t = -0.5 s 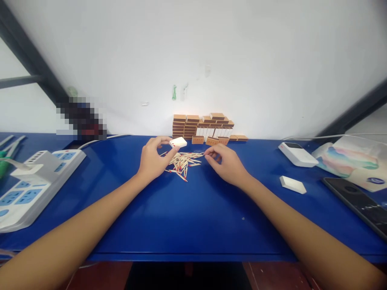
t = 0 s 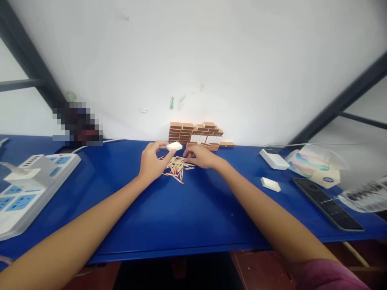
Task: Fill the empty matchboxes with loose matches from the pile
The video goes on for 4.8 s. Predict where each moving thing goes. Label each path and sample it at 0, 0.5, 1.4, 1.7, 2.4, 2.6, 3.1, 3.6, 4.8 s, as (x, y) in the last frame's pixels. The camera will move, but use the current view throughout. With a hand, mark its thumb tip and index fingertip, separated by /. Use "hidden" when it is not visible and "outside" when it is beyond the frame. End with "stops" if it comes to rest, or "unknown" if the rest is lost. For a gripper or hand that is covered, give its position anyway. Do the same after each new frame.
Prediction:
white matchbox tray: (175, 147) (179, 150) (184, 156) (184, 155) (192, 164) (190, 162) (191, 163) (191, 165) (187, 160)
small bunch of matches: hidden (203, 164) (194, 168) (197, 167) (192, 162) hidden hidden hidden hidden
left hand: (174, 150)/(171, 146) (177, 153)/(173, 150) (182, 160)/(179, 155) (183, 160)/(179, 155) (190, 172)/(188, 161) (189, 170)/(187, 160) (189, 170)/(186, 160) (190, 172)/(188, 162) (185, 165)/(182, 157)
right hand: (184, 159)/(185, 158) (201, 166)/(204, 165) (197, 167)/(200, 166) (199, 169)/(203, 171) (192, 163)/(194, 164) (195, 162)/(193, 162) (196, 166)/(202, 169) (196, 166)/(199, 168) (211, 164)/(210, 166)

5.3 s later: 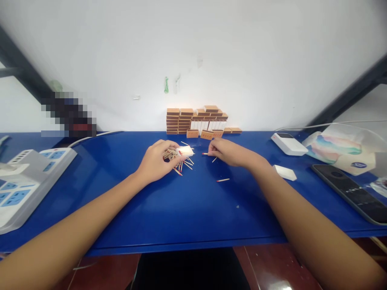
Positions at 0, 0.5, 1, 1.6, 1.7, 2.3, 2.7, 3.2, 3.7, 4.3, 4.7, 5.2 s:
white matchbox tray: (186, 151) (186, 152) (189, 154) (189, 154) (189, 155) (190, 155) (191, 154) (184, 147) (190, 153) (192, 160) (188, 161) (187, 152)
red-tipped match: (223, 180) (223, 180) (221, 186) (218, 183) (217, 181) (195, 151) hidden hidden hidden hidden hidden hidden
small bunch of matches: (206, 154) (221, 176) (221, 183) (222, 177) (220, 176) (196, 150) hidden hidden hidden hidden hidden hidden
red-tipped match: (215, 160) (215, 160) (215, 160) (215, 160) (215, 160) (215, 160) (215, 160) (215, 160) (212, 161) (199, 145) hidden hidden
left hand: (184, 158)/(180, 150) (185, 158)/(181, 151) (187, 160)/(183, 151) (188, 161)/(184, 152) (188, 161)/(185, 152) (188, 163)/(185, 151) (189, 161)/(185, 151) (182, 153)/(176, 147) (187, 160)/(182, 149) (191, 167)/(188, 156) (194, 168)/(192, 157) (187, 158)/(183, 150)
right hand: (209, 153)/(211, 156) (223, 172)/(227, 178) (224, 181)/(230, 187) (222, 181)/(224, 175) (221, 179)/(224, 179) (205, 150)/(204, 154) (197, 150)/(196, 151) (216, 150)/(215, 150) (210, 155)/(222, 159) (203, 147)/(205, 151) (193, 159)/(194, 163) (197, 151)/(197, 155)

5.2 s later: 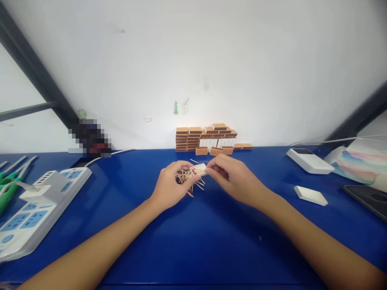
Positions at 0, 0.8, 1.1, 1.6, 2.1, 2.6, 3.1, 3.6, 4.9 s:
white matchbox tray: (199, 170) (191, 159) (192, 161) (195, 165) (203, 175) (204, 176) (189, 158) (203, 173) (188, 158)
red-tipped match: hidden (199, 180) (201, 181) (210, 177) (205, 172) hidden hidden hidden hidden
red-tipped match: hidden hidden (185, 200) (185, 200) (185, 200) (185, 200) (182, 199) (212, 160) hidden
left hand: (200, 176)/(195, 168) (190, 165)/(185, 160) (191, 166)/(185, 160) (194, 170)/(189, 163) (203, 183)/(199, 171) (204, 184)/(200, 172) (188, 164)/(185, 158) (201, 182)/(198, 170) (187, 164)/(184, 157)
right hand: (210, 170)/(211, 174) (198, 184)/(203, 181) (207, 180)/(211, 184) (216, 175)/(217, 180) (210, 175)/(210, 178) (206, 176)/(208, 178) (182, 205)/(186, 204) (216, 160)/(209, 155) (189, 196)/(193, 196)

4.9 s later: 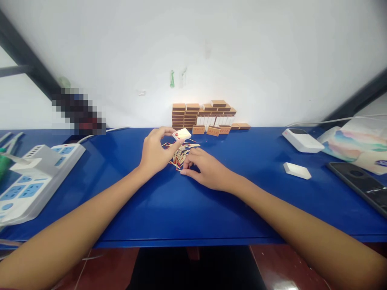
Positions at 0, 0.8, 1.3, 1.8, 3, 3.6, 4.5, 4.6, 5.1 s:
white matchbox tray: (182, 135) (197, 149) (196, 151) (185, 135) (190, 143) (197, 149) (180, 135) (178, 134) (184, 137)
small bunch of matches: hidden hidden hidden (191, 164) (198, 170) (198, 144) hidden hidden hidden
left hand: (181, 140)/(178, 133) (193, 157)/(191, 145) (195, 157)/(192, 146) (183, 142)/(179, 135) (188, 150)/(184, 141) (195, 158)/(191, 147) (180, 141)/(175, 134) (179, 139)/(174, 132) (184, 143)/(179, 137)
right hand: (183, 171)/(186, 171) (206, 139)/(207, 142) (200, 146)/(200, 150) (193, 162)/(191, 164) (201, 168)/(206, 174) (204, 143)/(207, 146) (196, 155)/(194, 154) (190, 159)/(183, 156) (191, 161)/(194, 161)

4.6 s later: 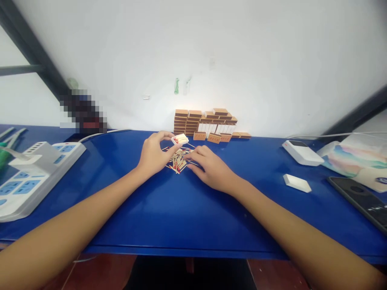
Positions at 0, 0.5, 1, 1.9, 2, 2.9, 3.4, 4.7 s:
white matchbox tray: (180, 139) (186, 143) (187, 148) (197, 157) (197, 157) (194, 150) stops
small bunch of matches: hidden (189, 166) (196, 167) (198, 157) (198, 156) (196, 150) hidden hidden
left hand: (181, 144)/(176, 138) (185, 149)/(181, 142) (187, 153)/(182, 146) (197, 165)/(193, 155) (197, 164)/(193, 154) (193, 157)/(187, 148) stops
right hand: (191, 166)/(184, 162) (192, 167)/(194, 168) (201, 165)/(207, 170) (201, 159)/(204, 159) (201, 158)/(204, 158) (204, 151)/(200, 149) (198, 156)/(194, 140) (202, 157)/(205, 160)

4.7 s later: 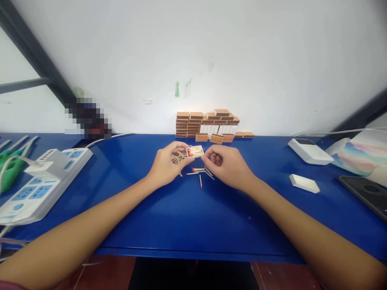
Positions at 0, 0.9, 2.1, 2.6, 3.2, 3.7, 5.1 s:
white matchbox tray: (195, 151) (195, 154) (199, 160) (199, 161) (198, 159) (197, 160) (200, 164)
red-tipped match: hidden hidden hidden hidden (221, 178) (220, 179) (202, 159)
left hand: (193, 159)/(189, 149) (195, 160)/(190, 152) (197, 167)/(194, 156) (197, 169)/(195, 156) (196, 166)/(193, 155) (194, 166)/(190, 156) (199, 170)/(195, 159)
right hand: (203, 160)/(206, 163) (209, 156)/(199, 155) (208, 155)/(206, 157) (207, 158)/(205, 160) (207, 154)/(205, 151) (222, 176)/(215, 178) (207, 158)/(207, 161)

